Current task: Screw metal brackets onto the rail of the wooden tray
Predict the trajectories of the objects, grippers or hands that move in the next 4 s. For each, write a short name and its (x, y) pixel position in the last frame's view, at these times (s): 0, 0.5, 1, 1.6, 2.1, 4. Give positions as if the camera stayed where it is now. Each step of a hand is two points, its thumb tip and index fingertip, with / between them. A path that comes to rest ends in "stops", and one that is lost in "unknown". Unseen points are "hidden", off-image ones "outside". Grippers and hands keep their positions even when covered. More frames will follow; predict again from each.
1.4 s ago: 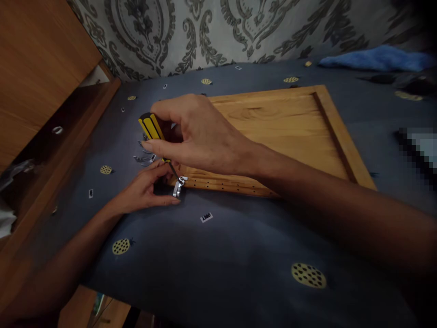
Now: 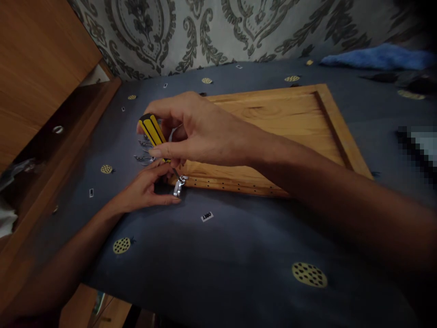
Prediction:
yellow and black screwdriver: (158, 138) (156, 136) (155, 128) (162, 124) (163, 131) (165, 126)
right hand: (152, 151)/(155, 144) (148, 145)/(167, 139) (144, 132)/(167, 126) (153, 129)/(170, 127) (156, 134)/(172, 131) (147, 130)/(169, 125)

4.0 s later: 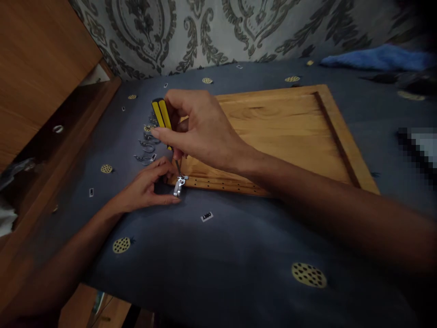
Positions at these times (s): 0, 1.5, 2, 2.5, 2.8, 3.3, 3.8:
yellow and black screwdriver: (165, 126) (158, 138) (161, 133) (163, 128) (162, 126) (164, 129) (164, 131)
right hand: (147, 130)/(170, 125) (150, 150)/(170, 140) unknown

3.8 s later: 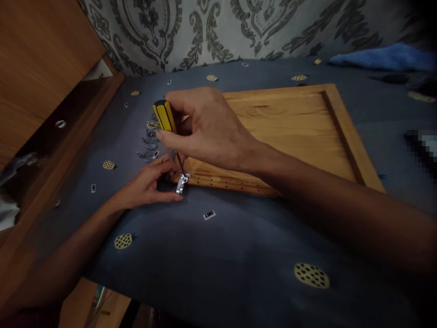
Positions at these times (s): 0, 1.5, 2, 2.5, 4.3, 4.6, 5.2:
right hand: (160, 131)/(177, 131) (158, 141)/(173, 139) unknown

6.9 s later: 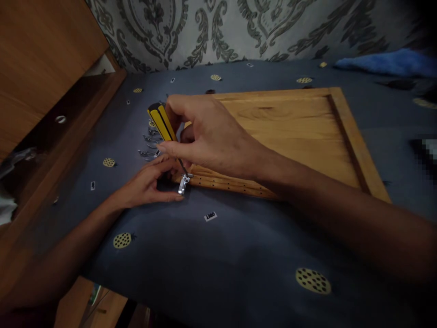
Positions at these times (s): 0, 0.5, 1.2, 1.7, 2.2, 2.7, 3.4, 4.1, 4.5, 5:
yellow and black screwdriver: (167, 133) (167, 128) (171, 125) (172, 126) (172, 125) (171, 130) (170, 133) (165, 137) (163, 134) (171, 126)
right hand: (159, 145)/(176, 133) (155, 140)/(173, 139) (154, 133)/(178, 126) (158, 136)/(171, 124) (152, 138)/(174, 134) (153, 141)/(171, 141) (156, 143)/(172, 144) (159, 150)/(180, 146) (154, 144)/(177, 140) (159, 135)/(179, 132)

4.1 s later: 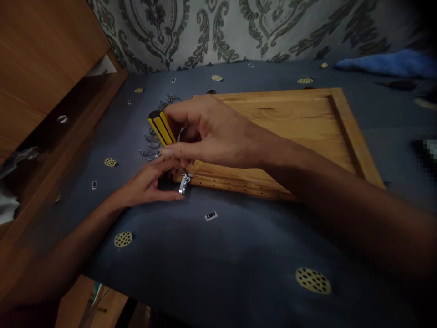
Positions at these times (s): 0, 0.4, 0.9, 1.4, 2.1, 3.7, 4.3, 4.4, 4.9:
yellow and black screwdriver: (167, 137) (164, 133) (172, 126) (175, 124) (174, 123) (173, 127) (174, 122) (172, 126) (173, 128)
right hand: (160, 150)/(182, 146) (155, 144)/(179, 139) (160, 134)/(181, 132) (163, 132)/(182, 130) (166, 131)/(178, 128) (162, 138)/(172, 138) (160, 134)/(175, 130) (161, 139)/(175, 135) (161, 140)/(172, 139)

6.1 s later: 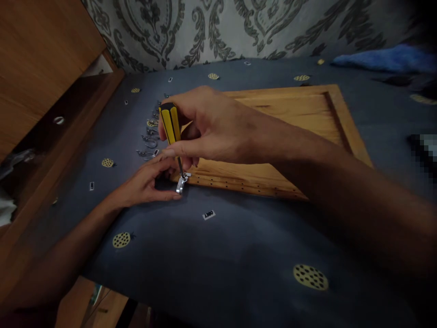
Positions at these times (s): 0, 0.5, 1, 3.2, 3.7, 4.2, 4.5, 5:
yellow and black screwdriver: (166, 133) (169, 132) (170, 124) (167, 132) (169, 121) (171, 125) (169, 129) (167, 138)

